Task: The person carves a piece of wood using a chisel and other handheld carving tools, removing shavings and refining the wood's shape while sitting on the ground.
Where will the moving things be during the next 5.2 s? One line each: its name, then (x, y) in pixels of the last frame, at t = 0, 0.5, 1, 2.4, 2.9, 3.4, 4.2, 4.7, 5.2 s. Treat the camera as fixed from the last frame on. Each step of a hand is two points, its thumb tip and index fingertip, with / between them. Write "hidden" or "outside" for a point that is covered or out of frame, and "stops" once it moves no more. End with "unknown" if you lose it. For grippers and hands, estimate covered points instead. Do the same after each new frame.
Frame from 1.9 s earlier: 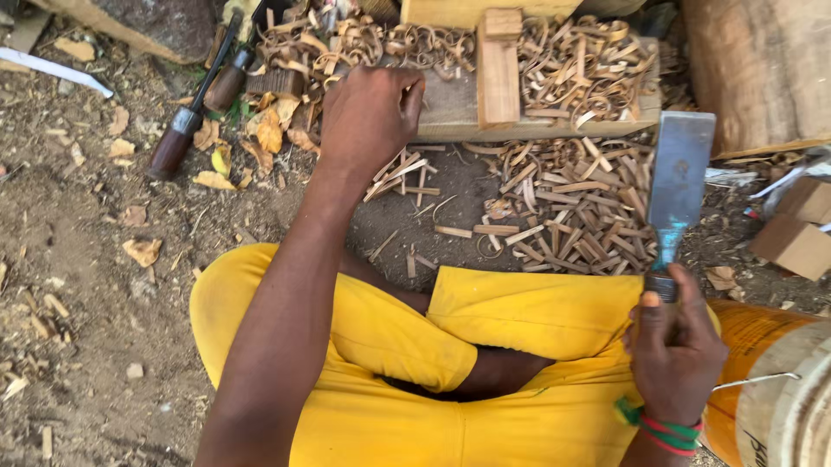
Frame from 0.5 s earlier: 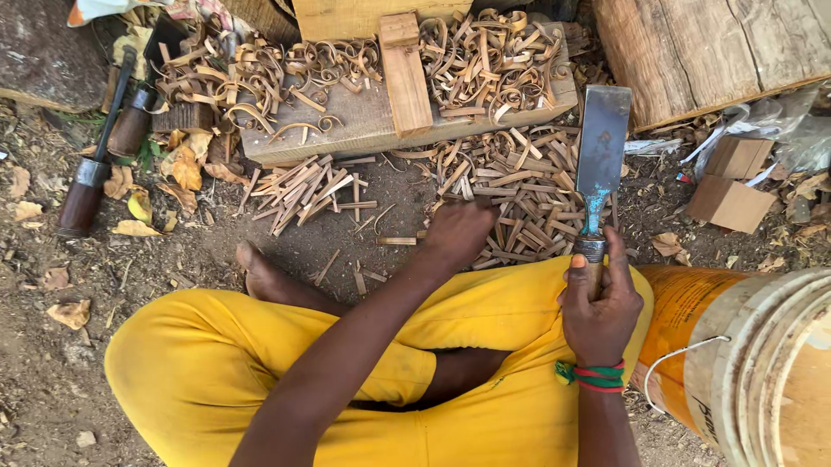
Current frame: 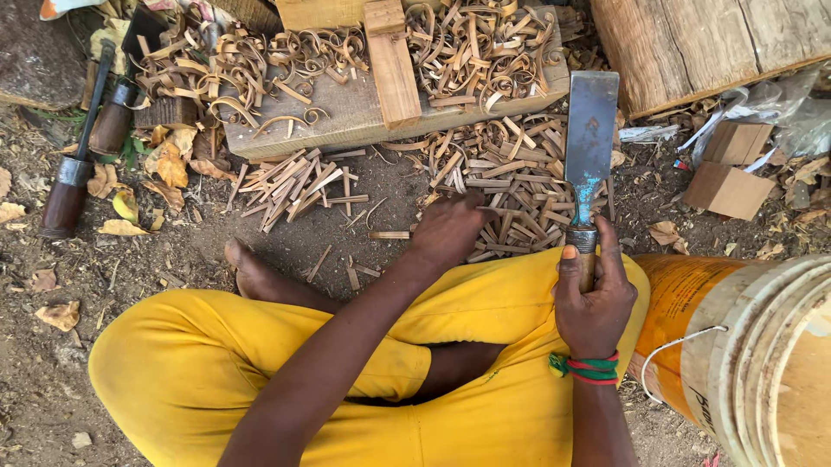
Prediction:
small thin wood strip: hidden hidden hidden (489, 162) (389, 56) (415, 60) (421, 75) (415, 80) (413, 68)
left hand: (461, 229)/(493, 216) (470, 239)/(494, 233) (501, 241)/(506, 225) (463, 160)/(478, 149) (391, 82)/(389, 68) (412, 90)/(412, 73) (416, 93)/(422, 61) (428, 95)/(425, 72) (459, 107)/(459, 77)

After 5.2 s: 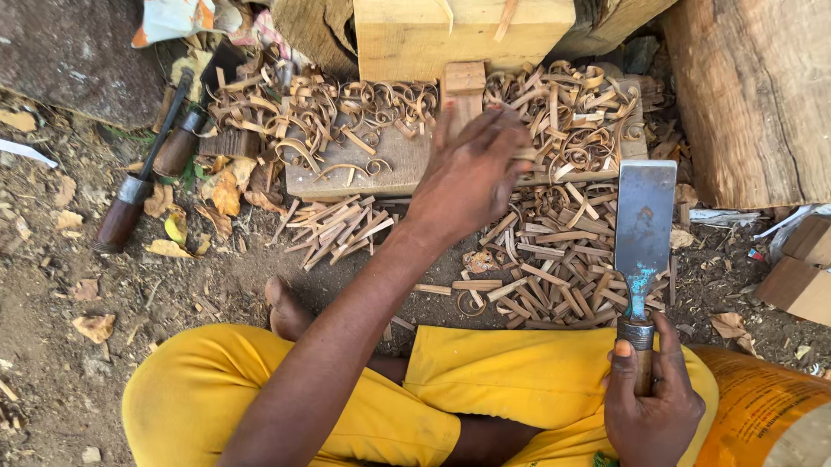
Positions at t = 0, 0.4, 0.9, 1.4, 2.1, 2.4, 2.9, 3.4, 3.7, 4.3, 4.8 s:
wide flat chisel with wooden handle: (639, 282) (628, 282) (637, 279) (638, 280) (635, 280) (634, 281) (634, 282) (634, 280) (635, 280) (546, 272) (509, 258)
small thin wood strip: (480, 125) (480, 115) (460, 103) (460, 112) (463, 119) (455, 109) (457, 102) (459, 104) (458, 108) (469, 103) (475, 102)
left hand: (521, 167)/(526, 138) (483, 135)/(482, 101) (459, 117)/(460, 83) (440, 103)/(437, 87) (465, 149)/(461, 143) (453, 141)/(448, 134) (461, 143)/(466, 118) (440, 147)/(460, 125) (457, 140)/(463, 127) (453, 144)/(472, 125) (440, 143)/(476, 121)
right hand: (620, 342)/(657, 314) (614, 344)/(652, 317) (619, 342)/(656, 315) (620, 343)/(656, 315) (618, 342)/(656, 315) (617, 342)/(654, 315) (618, 342)/(655, 314) (617, 342)/(654, 313) (619, 342)/(655, 314) (530, 354)/(565, 306) (497, 330)/(521, 285)

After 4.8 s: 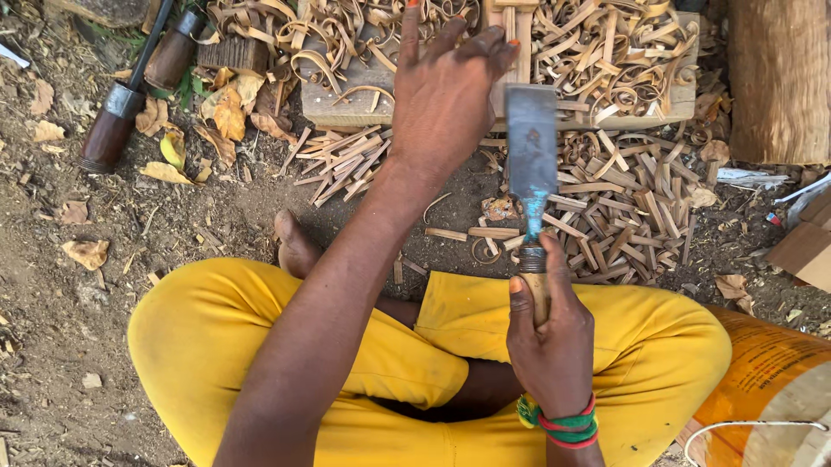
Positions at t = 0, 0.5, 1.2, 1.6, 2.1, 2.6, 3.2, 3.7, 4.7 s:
wide flat chisel with wooden handle: (534, 205) (518, 197) (522, 194) (521, 193) (516, 174) (506, 133) (555, 176) (539, 154) (555, 206)
left hand: (467, 76)/(509, 53) (465, 78)/(509, 52) (465, 73)/(509, 49) (467, 77)/(515, 43) (510, 150)/(512, 111) (445, 90)/(483, 51) (481, 64)/(494, 43) (461, 42)/(485, 16) (500, 95)/(521, 68)
right hand: (514, 278)/(543, 234) (505, 264)/(531, 225) (507, 262)/(536, 226) (509, 260)/(527, 222) (500, 245)/(525, 189) (490, 205)/(511, 156) (535, 243)/(558, 205) (531, 221)/(543, 180) (532, 269)/(551, 238)

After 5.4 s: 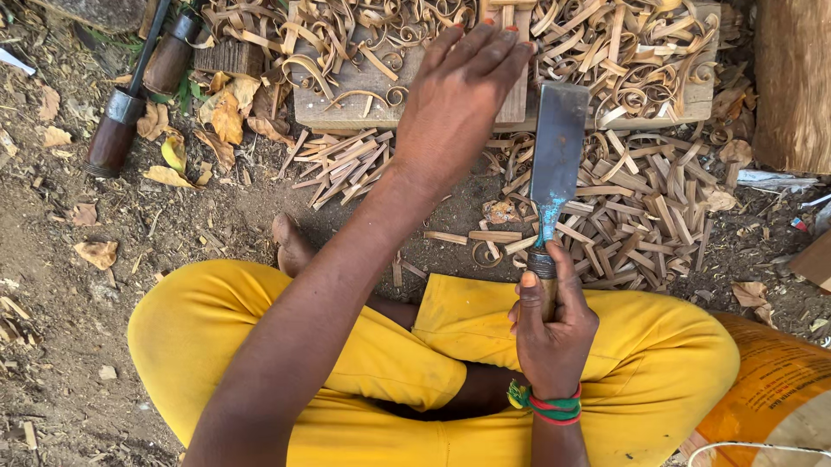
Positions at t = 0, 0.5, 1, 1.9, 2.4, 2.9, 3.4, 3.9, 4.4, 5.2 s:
wide flat chisel with wooden handle: (549, 210) (529, 212) (521, 202) (526, 197) (543, 194) (534, 193) (530, 184) (545, 190) (535, 191) (524, 182)
small thin wood strip: (508, 23) (510, 27) (512, 33) (513, 33) (511, 30) (509, 29) (508, 23) (512, 26) (511, 25) (515, 38)
left hand: (478, 85)/(519, 41) (475, 82)/(513, 49) (473, 77)/(515, 48) (472, 83)/(517, 45) (473, 95)/(514, 46) (479, 83)/(512, 39) (478, 71)/(512, 34) (482, 79)/(514, 46) (487, 73)/(513, 41) (518, 145)/(532, 112)
right hand: (524, 277)/(547, 243) (509, 279)/(536, 239) (504, 270)/(530, 230) (515, 267)/(535, 232) (538, 254)/(553, 226) (529, 256)/(542, 227) (523, 251)/(535, 218) (545, 254)/(555, 225) (527, 253)/(540, 219) (512, 255)/(533, 216)

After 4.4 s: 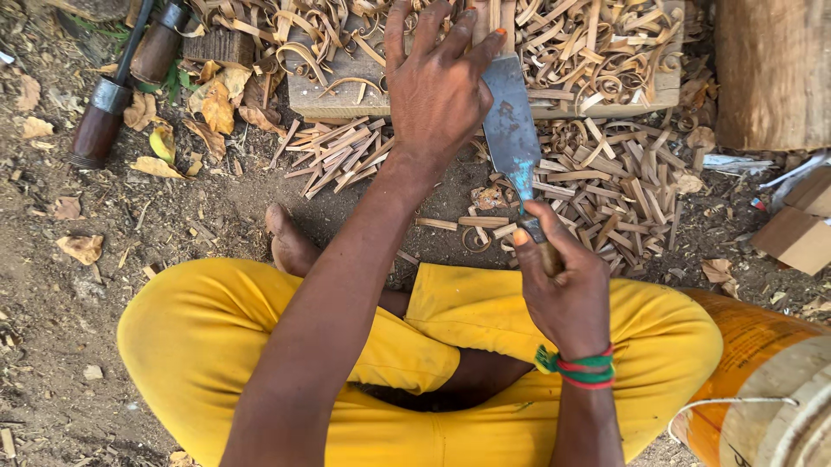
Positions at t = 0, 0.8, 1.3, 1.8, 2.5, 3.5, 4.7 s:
wide flat chisel with wooden handle: (521, 176) (510, 168) (502, 113) (563, 180) (519, 182) (528, 192) (522, 193)
left hand: (472, 65)/(497, 34) (503, 133)/(516, 101) (497, 106)/(513, 55) (431, 72)/(456, 59) (493, 164)/(515, 124) (450, 100)/(498, 43) (461, 88)/(501, 29)
right hand: (515, 235)/(526, 203) (501, 237)/(519, 200) (493, 169)/(502, 116) (535, 248)/(562, 204) (505, 243)/(522, 205) (515, 259)/(536, 223) (511, 257)/(531, 223)

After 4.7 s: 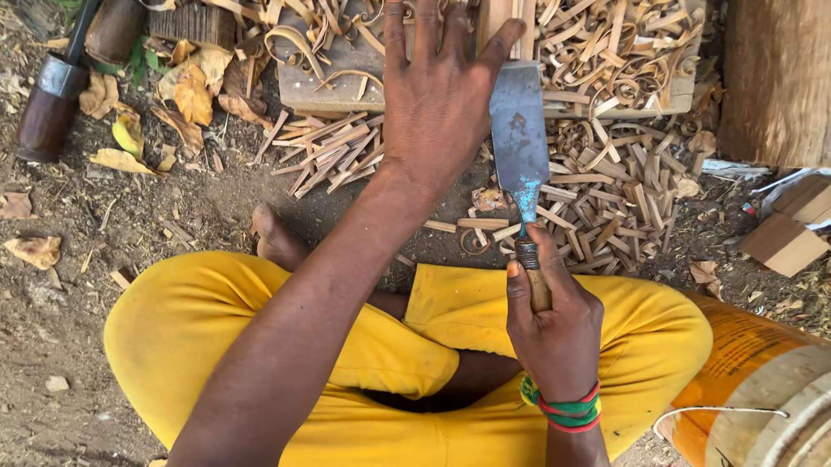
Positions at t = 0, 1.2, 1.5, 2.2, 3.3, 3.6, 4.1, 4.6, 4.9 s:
wide flat chisel with wooden handle: (526, 197) (526, 194) (526, 193) (515, 204) (550, 209) (540, 205) (539, 205) (520, 202) (509, 197)
small thin wood strip: (517, 18) (516, 20) (516, 20) (516, 26) (509, 20) (498, 17) (495, 24) (494, 24) (501, 23)
left hand: (464, 80)/(512, 19) (454, 81)/(509, 25) (459, 77)/(508, 23) (519, 188)/(521, 144) (489, 91)/(509, 58) (481, 75)/(508, 45) (466, 77)/(492, 51) (453, 70)/(493, 35) (462, 76)/(500, 46)
right hand: (513, 263)/(534, 229) (514, 262)/(534, 226) (514, 262)/(535, 225) (501, 265)/(517, 221) (533, 270)/(552, 236) (522, 270)/(540, 236) (519, 268)/(537, 236) (503, 268)/(524, 236) (496, 260)/(515, 229)

